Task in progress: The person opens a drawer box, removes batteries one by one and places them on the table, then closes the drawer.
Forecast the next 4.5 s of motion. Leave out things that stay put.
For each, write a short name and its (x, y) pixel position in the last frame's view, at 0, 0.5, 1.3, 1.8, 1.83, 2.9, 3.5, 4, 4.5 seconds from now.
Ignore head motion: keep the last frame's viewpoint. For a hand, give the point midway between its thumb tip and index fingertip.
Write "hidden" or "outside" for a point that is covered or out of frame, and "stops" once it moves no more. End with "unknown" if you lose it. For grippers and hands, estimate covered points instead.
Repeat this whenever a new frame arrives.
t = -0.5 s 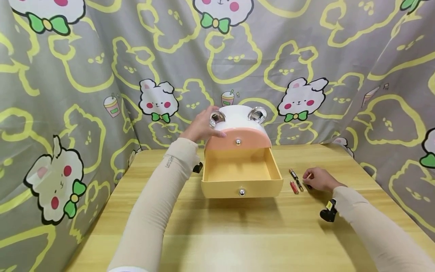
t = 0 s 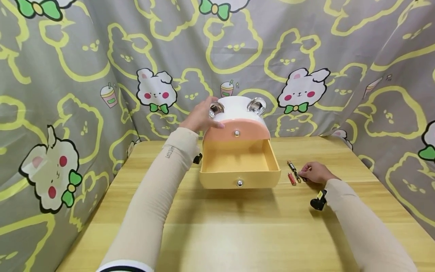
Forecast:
yellow drawer: (239, 176) (239, 176) (239, 176) (239, 176) (239, 176) (239, 176) (237, 172) (238, 165) (236, 156)

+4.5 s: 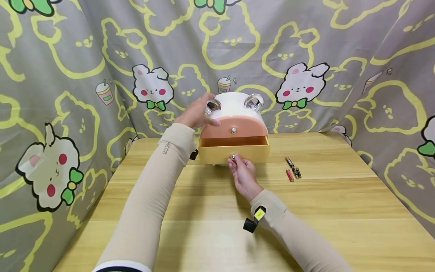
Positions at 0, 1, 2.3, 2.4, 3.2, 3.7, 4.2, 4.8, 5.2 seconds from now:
left hand: (217, 109) (217, 109) (217, 109) (217, 109) (217, 109) (217, 109) (219, 110) (223, 123) (223, 122)
right hand: (237, 156) (237, 149) (233, 162) (233, 161) (234, 162) stops

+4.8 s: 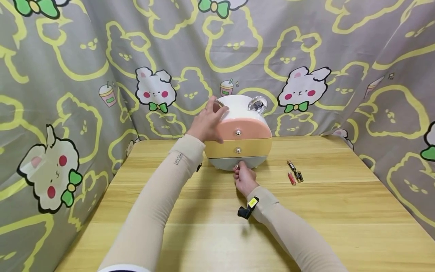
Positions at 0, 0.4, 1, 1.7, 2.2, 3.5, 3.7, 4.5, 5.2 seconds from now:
gray-green drawer: (237, 162) (237, 165) (238, 169) (239, 173) (239, 176) (239, 179) stops
right hand: (237, 166) (237, 168) (237, 176) (238, 183) (238, 189) (239, 192) (239, 192) stops

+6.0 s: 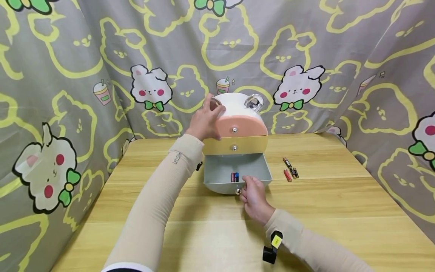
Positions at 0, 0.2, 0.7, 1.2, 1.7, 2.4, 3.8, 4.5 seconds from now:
red and black battery: (232, 178) (232, 178) (232, 178) (232, 178) (232, 178) (232, 177) (236, 177) (241, 171)
right hand: (246, 181) (248, 170) (237, 158) (232, 168) (236, 175) (237, 179) (244, 179) (242, 176)

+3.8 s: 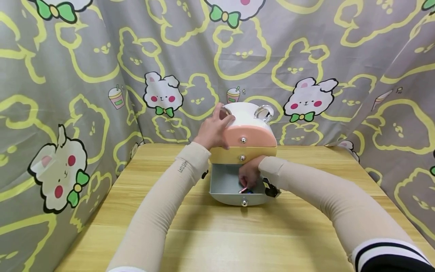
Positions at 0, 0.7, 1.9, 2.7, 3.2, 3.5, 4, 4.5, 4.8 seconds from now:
red and black battery: (243, 190) (249, 184) (245, 174) (246, 176) (249, 174) (253, 172) (262, 169) (272, 169) (276, 170)
right hand: (251, 191) (249, 187) (246, 179) (247, 178) (250, 177) (254, 176) (262, 172) (272, 171) (275, 171)

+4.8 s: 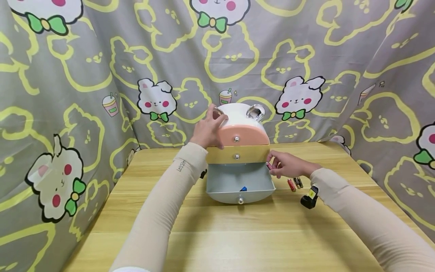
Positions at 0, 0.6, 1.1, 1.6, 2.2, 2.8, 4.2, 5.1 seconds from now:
red and black battery: (269, 166) (275, 167) (279, 169) (280, 171) (279, 176) (279, 180) stops
right hand: (270, 168) (276, 169) (280, 171) (281, 173) (281, 178) (282, 183) (280, 178) (258, 176)

